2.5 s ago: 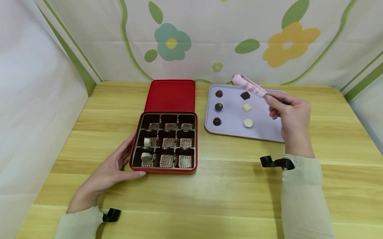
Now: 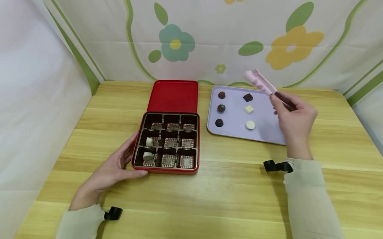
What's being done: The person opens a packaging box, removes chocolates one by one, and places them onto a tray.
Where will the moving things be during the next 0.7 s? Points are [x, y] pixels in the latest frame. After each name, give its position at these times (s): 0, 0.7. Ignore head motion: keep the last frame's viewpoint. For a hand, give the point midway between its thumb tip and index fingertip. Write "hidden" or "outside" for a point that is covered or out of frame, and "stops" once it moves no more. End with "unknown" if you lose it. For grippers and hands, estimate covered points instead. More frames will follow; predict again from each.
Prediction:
pink-tipped tongs: [268, 88] [198, 118]
right hand: [276, 94] [208, 121]

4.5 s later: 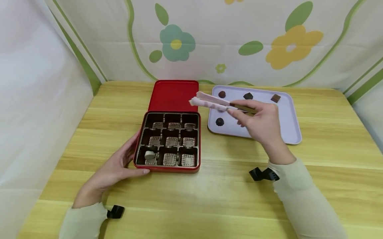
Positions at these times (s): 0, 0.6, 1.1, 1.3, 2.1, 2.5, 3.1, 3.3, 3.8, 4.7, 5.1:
pink-tipped tongs: [223, 105] [263, 103] [293, 105] [300, 107] [306, 119] [309, 121] [309, 121] [310, 119] [279, 114] [200, 137] [174, 148]
white oval chocolate: [193, 102] [234, 93] [262, 93] [271, 93] [276, 108] [277, 110] stops
right hand: [231, 107] [272, 105] [302, 108] [309, 110] [315, 122] [317, 124] [317, 123] [318, 121] [288, 117] [208, 139] [180, 149]

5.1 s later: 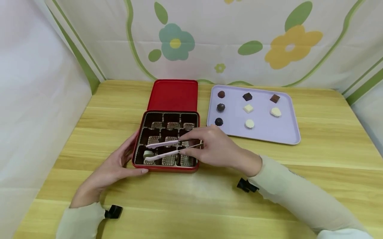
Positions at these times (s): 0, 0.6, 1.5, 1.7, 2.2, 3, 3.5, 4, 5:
pink-tipped tongs: [174, 148] [160, 151] [169, 145] [178, 140] [205, 133] [180, 150] [181, 149] [210, 132] [305, 124]
white heart-shaped chocolate: [148, 155] [148, 155] [149, 150] [153, 148] [167, 158] [167, 158] [166, 157] [180, 138] [272, 120]
right hand: [179, 149] [161, 152] [172, 145] [184, 142] [211, 135] [184, 148] [186, 148] [219, 132] [314, 126]

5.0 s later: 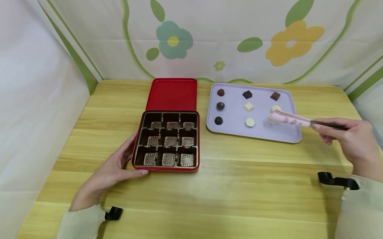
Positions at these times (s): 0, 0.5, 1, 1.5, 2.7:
pink-tipped tongs: [306, 122] [312, 127] [314, 122] [268, 138] [253, 151]
white heart-shaped chocolate: [272, 118] [278, 125] [275, 121] stops
right hand: [316, 124] [323, 126] [323, 123] [278, 140] [262, 159]

